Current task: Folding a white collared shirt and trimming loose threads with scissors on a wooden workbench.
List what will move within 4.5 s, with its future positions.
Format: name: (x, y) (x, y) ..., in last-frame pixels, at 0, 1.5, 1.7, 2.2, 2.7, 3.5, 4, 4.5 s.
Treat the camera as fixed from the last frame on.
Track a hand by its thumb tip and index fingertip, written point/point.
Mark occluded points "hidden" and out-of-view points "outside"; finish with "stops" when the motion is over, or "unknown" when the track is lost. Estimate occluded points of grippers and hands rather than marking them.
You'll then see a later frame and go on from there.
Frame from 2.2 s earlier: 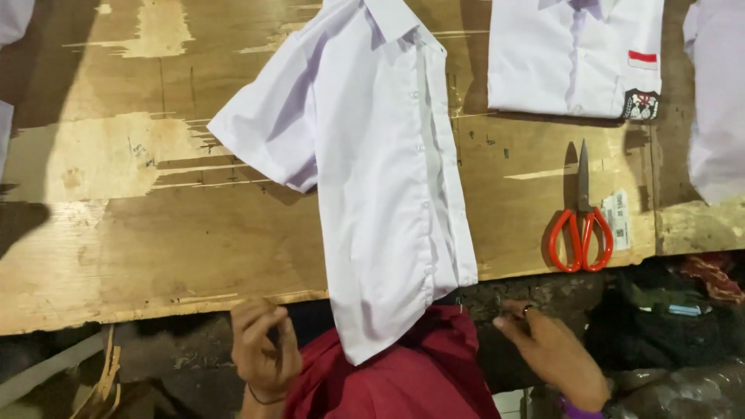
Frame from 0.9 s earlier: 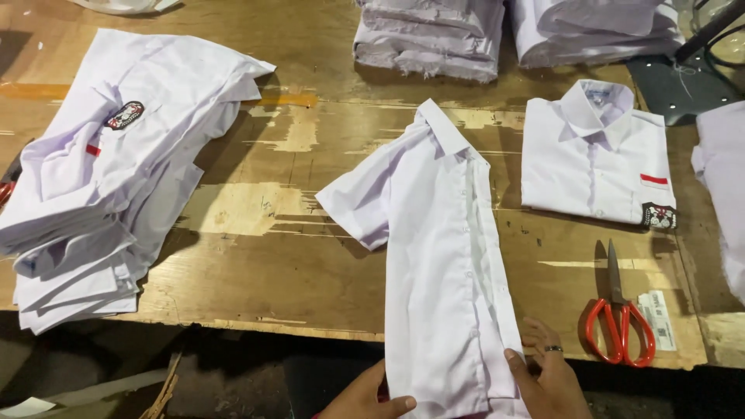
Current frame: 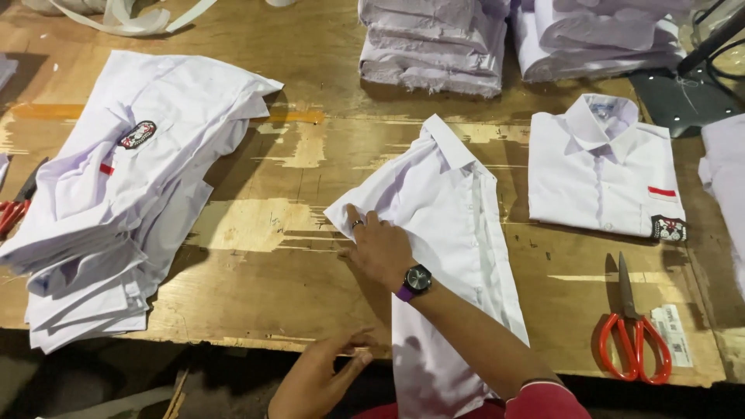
white short-sleeved collared shirt: (448, 250) (465, 226) (440, 224) (403, 241) (394, 249) (387, 255) (370, 178) (364, 56)
left hand: (369, 355)/(373, 332) (298, 201)/(304, 205) (248, 197)/(255, 197) (179, 202)/(191, 206) (276, 194)/(266, 174) (340, 188)/(333, 190) (282, 98)/(272, 84) unknown
right hand: (340, 251)/(352, 207) (640, 165)/(626, 178) (654, 162)/(644, 163) (626, 170)/(622, 186) (508, 164)/(514, 153) (415, 180)/(432, 162) (503, 71)/(484, 61) (689, 60)/(675, 37)

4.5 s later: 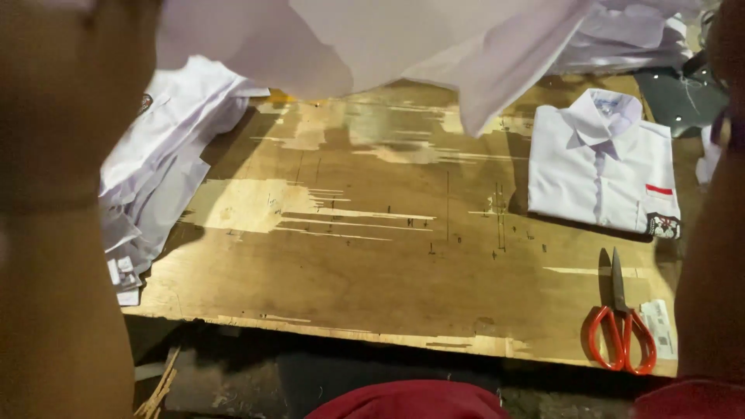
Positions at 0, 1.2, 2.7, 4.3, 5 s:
white short-sleeved collared shirt: (372, 35) (386, 231) (378, 227) (362, 232) (361, 216)
right hand: (705, 56)/(694, 30) (522, 163)/(515, 144) (535, 126)/(522, 128) (391, 126)/(390, 120) (414, 144)/(417, 150)

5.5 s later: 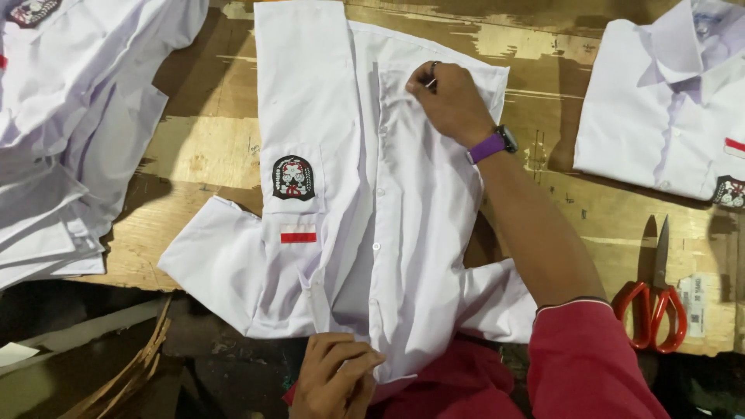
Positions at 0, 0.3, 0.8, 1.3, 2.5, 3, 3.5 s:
white short-sleeved collared shirt: (370, 198) (370, 203) (372, 213) (379, 207) (365, 219) (368, 204) (369, 195)
left hand: (368, 359)/(381, 357) (342, 367)/(345, 364) (347, 237)/(353, 224) (397, 90)/(397, 96) (330, 337)/(297, 307) (317, 292)/(313, 277) (327, 318)/(331, 305)
right hand: (411, 83)/(411, 91) (531, 100)/(536, 125) (554, 280)/(559, 263) (550, 281)/(565, 268) (532, 237)/(535, 222) (411, 66)/(402, 56) (399, 61)/(389, 77)

